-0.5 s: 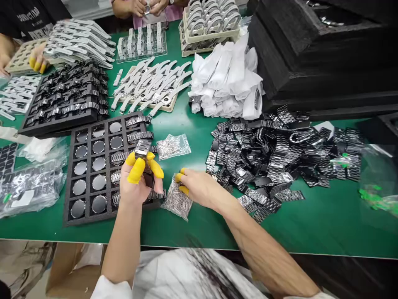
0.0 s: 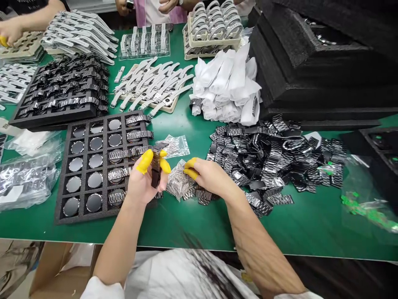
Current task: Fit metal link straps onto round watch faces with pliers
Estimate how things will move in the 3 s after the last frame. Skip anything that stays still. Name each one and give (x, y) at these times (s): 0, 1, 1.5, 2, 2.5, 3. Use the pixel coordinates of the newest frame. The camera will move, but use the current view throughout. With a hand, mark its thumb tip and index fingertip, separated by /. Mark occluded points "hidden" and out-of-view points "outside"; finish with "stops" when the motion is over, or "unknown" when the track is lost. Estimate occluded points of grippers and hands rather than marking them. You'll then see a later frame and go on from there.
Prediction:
black metal link strap: (155, 169) (177, 171) (184, 166) (188, 178) (193, 184) (208, 183)
clear bag of metal pins: (181, 182) (188, 187) stops
left hand: (155, 150)/(166, 158) (181, 161)/(179, 159) (189, 167)/(186, 158) (185, 170)/(193, 175) (178, 171)/(186, 179) (140, 150)/(141, 143)
right hand: (186, 169)/(185, 171) (196, 155)/(196, 159) (195, 158)/(193, 154) (189, 174)/(193, 158) (206, 172)/(186, 173) (233, 169)/(214, 171)

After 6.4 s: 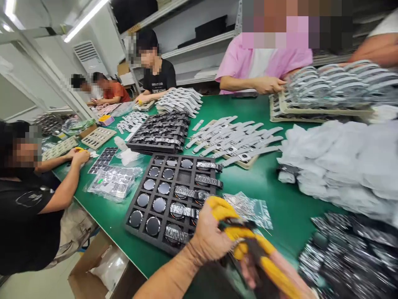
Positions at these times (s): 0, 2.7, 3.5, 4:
black metal link strap: (244, 245) (260, 242) (249, 244) (254, 244)
round watch face: (231, 232) (260, 234) (261, 235) (267, 237)
left hand: (244, 224)/(237, 217) (268, 258)/(271, 233) (231, 231)/(265, 227) (227, 232)/(263, 227)

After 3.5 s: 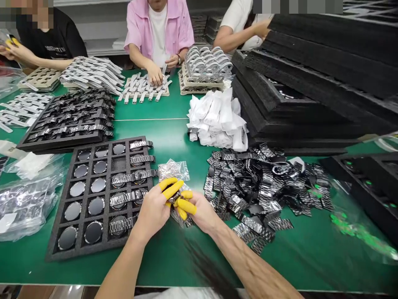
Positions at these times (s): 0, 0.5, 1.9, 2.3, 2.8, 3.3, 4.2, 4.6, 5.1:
black metal link strap: (176, 202) (179, 200) (179, 201) (176, 200) (179, 185) (127, 158) (119, 163) stops
round watch face: (174, 196) (176, 195) (177, 196) (173, 198) (175, 183) (125, 158) (116, 163) (118, 164) (120, 164)
black metal link strap: hidden hidden hidden hidden hidden hidden (228, 184) (243, 204) (177, 191)
left hand: (165, 199)/(183, 184) (163, 201)/(183, 184) (179, 199)/(187, 189) (176, 197)/(174, 182) (168, 198)/(164, 164) (129, 148)/(124, 139) (121, 158)/(115, 148) (141, 173)/(139, 160) (187, 199)/(192, 207)
right hand: (179, 203)/(178, 208) (177, 202)/(177, 207) (181, 197)/(181, 205) (170, 209)/(169, 188) (194, 200)/(184, 190) (225, 174)/(229, 169) (232, 173)/(226, 171) (236, 193)/(235, 188) (190, 196)/(189, 193)

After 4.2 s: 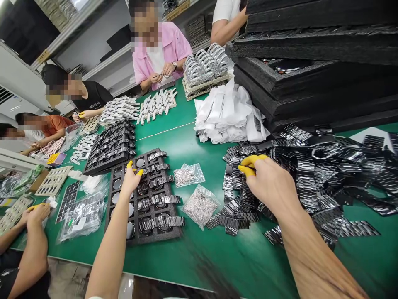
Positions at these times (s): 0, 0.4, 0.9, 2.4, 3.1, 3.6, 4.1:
black metal link strap: (247, 181) (241, 198) (178, 191) (197, 196) (192, 204) (208, 212) (203, 232)
left hand: (143, 170)/(138, 163) (156, 180)/(153, 170) (184, 197)/(196, 205) (195, 190)/(205, 187) (183, 187)/(212, 197) (146, 164)/(145, 162) (147, 158)/(144, 154)
right hand: (248, 168)/(242, 167) (232, 187)/(231, 183) (207, 197)/(206, 194) (199, 183)/(202, 181) (196, 195)/(200, 185) (218, 201)/(215, 202) (201, 223)/(199, 221)

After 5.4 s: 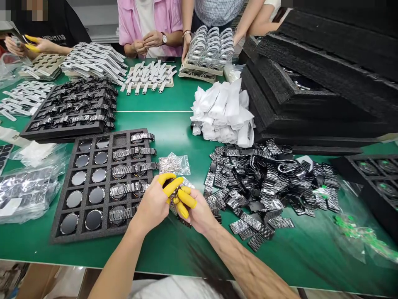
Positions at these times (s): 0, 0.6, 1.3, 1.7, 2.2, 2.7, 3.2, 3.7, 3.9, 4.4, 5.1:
black metal link strap: (178, 198) (180, 199) (169, 194) (180, 197) (160, 189) (181, 194) (177, 194) (179, 194) (178, 197) stops
round watch face: (173, 193) (174, 192) (156, 182) (176, 195) (154, 180) (174, 196) (170, 195) (172, 197) (172, 200) (173, 190) (173, 191)
left hand: (165, 194)/(184, 179) (178, 200)/(188, 187) (155, 180)/(148, 177) (184, 197)/(179, 188) (167, 181)/(163, 175) (187, 202)/(187, 182) (181, 198)/(183, 180) (184, 202)/(187, 184) (189, 208)/(190, 190) (163, 195)/(182, 178) (160, 195)/(183, 181)
right hand: (178, 190)/(177, 202) (179, 193)/(179, 201) (168, 215)/(169, 212) (189, 180)/(185, 181) (185, 186)/(184, 187) (195, 188)/(194, 188) (190, 188)/(188, 189) (188, 190)/(185, 175) (187, 196)/(184, 185) (175, 200)/(174, 206) (172, 199)/(177, 201)

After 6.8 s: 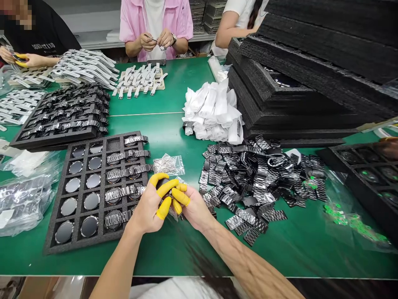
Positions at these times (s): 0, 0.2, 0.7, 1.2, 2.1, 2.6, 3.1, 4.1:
black metal link strap: (173, 202) (173, 202) (171, 198) (175, 197) (113, 143) stops
round watch face: (168, 194) (168, 194) (165, 195) (177, 193) (111, 146) stops
black metal link strap: hidden hidden hidden hidden hidden (204, 177) (221, 174) (164, 195)
left hand: (168, 198)/(178, 182) (170, 198)/(180, 184) (163, 192)/(166, 173) unknown
right hand: (172, 189)/(170, 196) (171, 191)/(169, 196) (173, 196)/(169, 185) (184, 193)/(177, 198) (206, 182)/(197, 173) (206, 178)/(199, 176) (229, 171)/(232, 170) (184, 181)/(187, 185)

